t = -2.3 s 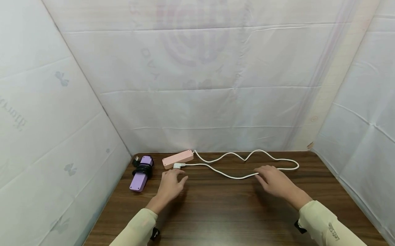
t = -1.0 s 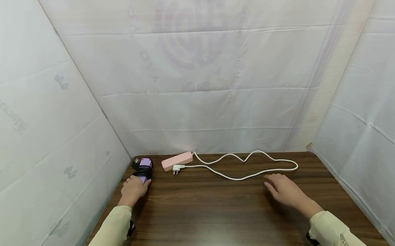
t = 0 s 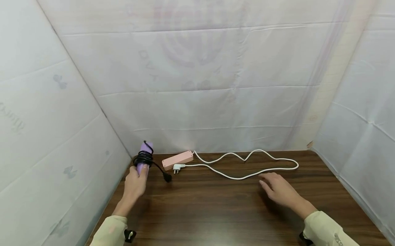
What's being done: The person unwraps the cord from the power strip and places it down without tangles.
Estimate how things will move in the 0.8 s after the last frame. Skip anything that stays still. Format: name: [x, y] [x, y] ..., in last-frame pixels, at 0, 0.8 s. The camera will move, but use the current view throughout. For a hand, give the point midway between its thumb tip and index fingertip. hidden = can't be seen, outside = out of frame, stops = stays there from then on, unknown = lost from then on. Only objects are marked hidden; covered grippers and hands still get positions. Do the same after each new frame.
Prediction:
purple power strip with black cord: [143, 160] [196, 158]
left hand: [136, 168] [189, 166]
right hand: [255, 180] [232, 180]

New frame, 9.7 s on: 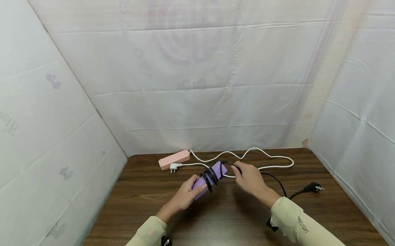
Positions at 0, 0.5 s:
purple power strip with black cord: [209, 180] [201, 172]
left hand: [199, 185] [193, 179]
right hand: [228, 170] [232, 184]

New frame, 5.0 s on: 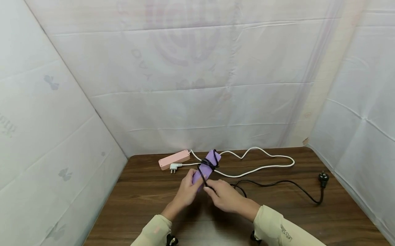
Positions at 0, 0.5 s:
right hand: [201, 192] [214, 177]

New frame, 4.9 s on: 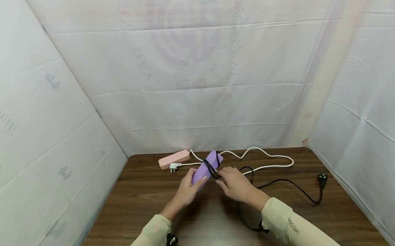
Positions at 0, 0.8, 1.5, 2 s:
purple power strip with black cord: [207, 169] [205, 170] [198, 168] [198, 168]
left hand: [199, 176] [198, 178] [191, 175] [190, 175]
right hand: [212, 179] [214, 176] [229, 170] [235, 181]

